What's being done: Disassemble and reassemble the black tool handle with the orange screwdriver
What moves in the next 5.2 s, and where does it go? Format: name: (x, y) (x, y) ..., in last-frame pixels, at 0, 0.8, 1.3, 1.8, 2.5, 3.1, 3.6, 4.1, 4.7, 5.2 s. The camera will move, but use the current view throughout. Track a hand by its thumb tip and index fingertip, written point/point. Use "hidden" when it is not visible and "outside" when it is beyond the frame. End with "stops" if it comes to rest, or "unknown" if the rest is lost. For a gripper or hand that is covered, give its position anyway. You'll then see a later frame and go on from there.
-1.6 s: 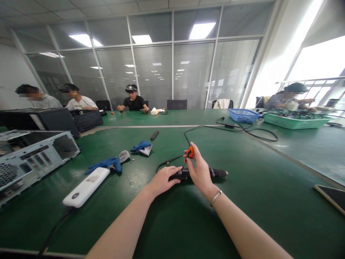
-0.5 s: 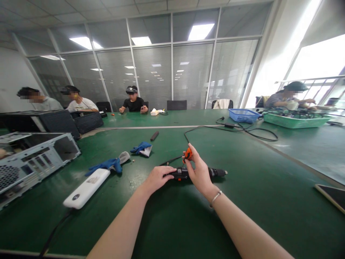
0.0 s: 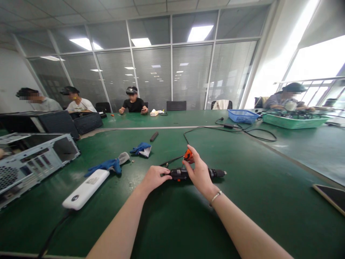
orange-handled screwdriver: (187, 157) (187, 158) (184, 160) (182, 164) (178, 166) (173, 166) (173, 167) (173, 168) (172, 167) (171, 171)
black corded electric tool: (194, 174) (194, 174) (195, 174) (196, 175) (201, 175) stops
black handle casing cover: (184, 172) (185, 172) (189, 172) (190, 174) (202, 173) (199, 173) (200, 173) (200, 174) (198, 173) (197, 173)
right hand: (186, 162)/(189, 146) (186, 164)/(192, 148) (183, 166)/(190, 150) (182, 169)/(187, 154) (179, 171)/(180, 157) (174, 171)/(170, 158) (173, 172)/(169, 160) (175, 172)/(169, 160) (175, 174)/(169, 160) (174, 176)/(168, 164)

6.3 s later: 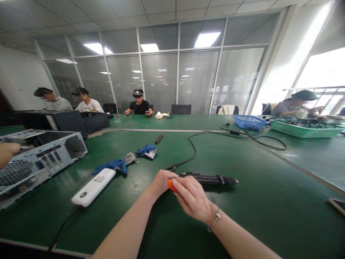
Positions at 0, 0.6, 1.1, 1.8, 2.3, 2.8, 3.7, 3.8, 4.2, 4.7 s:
orange-handled screwdriver: (171, 184) (186, 209) (194, 210) (200, 212) stops
black corded electric tool: (206, 180) (206, 181) (208, 179) (207, 179) (211, 170) (255, 168) (258, 170) stops
black handle casing cover: (201, 178) (201, 179) (202, 178) (202, 177) (206, 167) (251, 163) (232, 161) (231, 163) (220, 163) (191, 180)
left hand: (177, 179)/(180, 182) (177, 179)/(181, 178) (177, 179)/(181, 178) (177, 179)/(181, 177) (177, 177)/(181, 170) (178, 181)/(181, 178) (177, 180)/(180, 181) (178, 180)/(180, 182) (177, 180)/(180, 180) (180, 182)/(181, 169)
right hand: (178, 193)/(171, 183) (192, 216)/(179, 206) (193, 213)/(183, 198) (215, 183)/(210, 175) (220, 174)/(219, 168) (256, 170)/(260, 172) (240, 168)/(244, 167) (239, 170)/(242, 169) (230, 171)/(230, 168) (203, 185)/(198, 177)

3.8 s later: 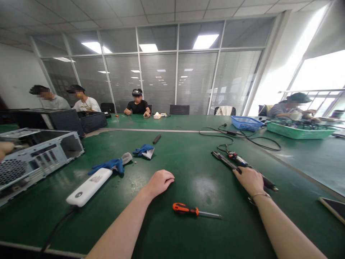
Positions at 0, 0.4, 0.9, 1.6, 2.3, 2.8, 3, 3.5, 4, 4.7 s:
black corded electric tool: (252, 169) (252, 169) (252, 169) (252, 169) (234, 168) (200, 173) (200, 175) (198, 175) (192, 175) (193, 176)
black handle casing cover: (227, 163) (216, 163) (187, 180) (187, 187) (187, 187) (187, 187) (188, 187) (188, 183) (185, 172) (185, 175)
left hand: (174, 180)/(177, 181) (174, 180)/(176, 180) (176, 182)/(178, 169) (177, 195)/(178, 181) (177, 196)/(178, 182) (177, 196)/(178, 181) (177, 196)/(178, 181) (178, 191)/(179, 176) (179, 181)/(181, 168) (177, 186)/(176, 169)
right hand: (234, 170)/(238, 169) (226, 171)/(226, 168) (199, 184)/(194, 177) (231, 168)/(235, 161) (233, 171)/(236, 173) (208, 178)/(203, 169) (207, 180)/(202, 171) (203, 181)/(200, 170) (198, 180)/(190, 171) (200, 179)/(192, 171)

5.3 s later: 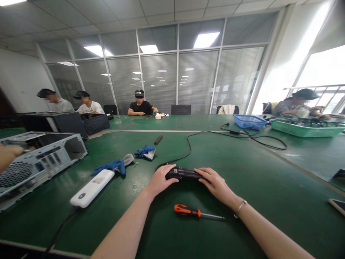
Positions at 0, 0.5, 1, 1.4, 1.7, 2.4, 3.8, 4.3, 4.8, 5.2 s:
orange-handled screwdriver: (198, 213) (198, 213) (198, 213) (198, 213) (198, 213) (187, 215) (192, 168) (195, 168) stops
black corded electric tool: (195, 176) (195, 177) (195, 178) (196, 178) (196, 178) (196, 179) (196, 182) stops
black handle casing cover: (187, 173) (187, 175) (187, 176) (189, 175) (190, 175) (190, 177) (191, 180) stops
left hand: (178, 182)/(177, 166) (177, 181)/(178, 169) (178, 184)/(178, 172) (174, 179)/(177, 170) (174, 179)/(178, 170) (178, 180)/(182, 172) (180, 185)/(184, 177) stops
right hand: (201, 179)/(194, 170) (201, 181)/(194, 172) (199, 183)/(193, 173) (200, 182)/(195, 170) (200, 182)/(196, 172) (181, 226)/(177, 213) (197, 172)/(197, 161) (200, 170)/(202, 157) stops

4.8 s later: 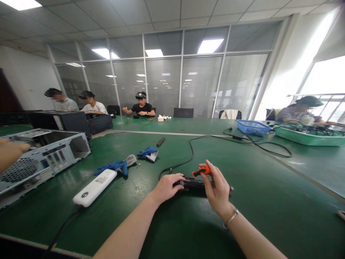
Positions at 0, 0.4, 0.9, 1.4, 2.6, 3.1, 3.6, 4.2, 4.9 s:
orange-handled screwdriver: (198, 172) (200, 173) (199, 172) (199, 172) (191, 169) (194, 170) stops
black corded electric tool: (200, 186) (201, 186) (200, 186) (200, 186) (200, 185) (209, 190) stops
left hand: (183, 189)/(186, 181) (183, 189)/(187, 182) (183, 188)/(186, 181) (183, 189)/(186, 181) (183, 192)/(186, 178) (190, 198)/(192, 182) (190, 199)/(192, 182) (189, 192)/(192, 182) (189, 192)/(192, 183)
right hand: (204, 175)/(206, 162) (205, 174)/(207, 160) (204, 175)/(204, 163) (206, 175)/(206, 162) (193, 173)/(192, 160) (195, 174)/(197, 158) (196, 175)/(196, 161) stops

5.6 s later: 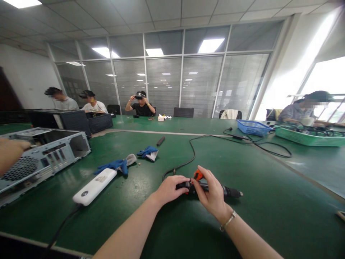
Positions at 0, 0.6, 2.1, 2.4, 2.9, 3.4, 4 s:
orange-handled screwdriver: (197, 176) (199, 176) (203, 173) (204, 171) (201, 170) stops
black handle casing cover: (204, 186) (206, 186) (199, 182) (200, 181) (199, 182) stops
right hand: (196, 181)/(198, 168) (199, 180)/(203, 168) (202, 176)/(207, 165) (203, 174)/(211, 162) (201, 175)/(204, 163) (200, 174)/(205, 160) (199, 176)/(201, 161)

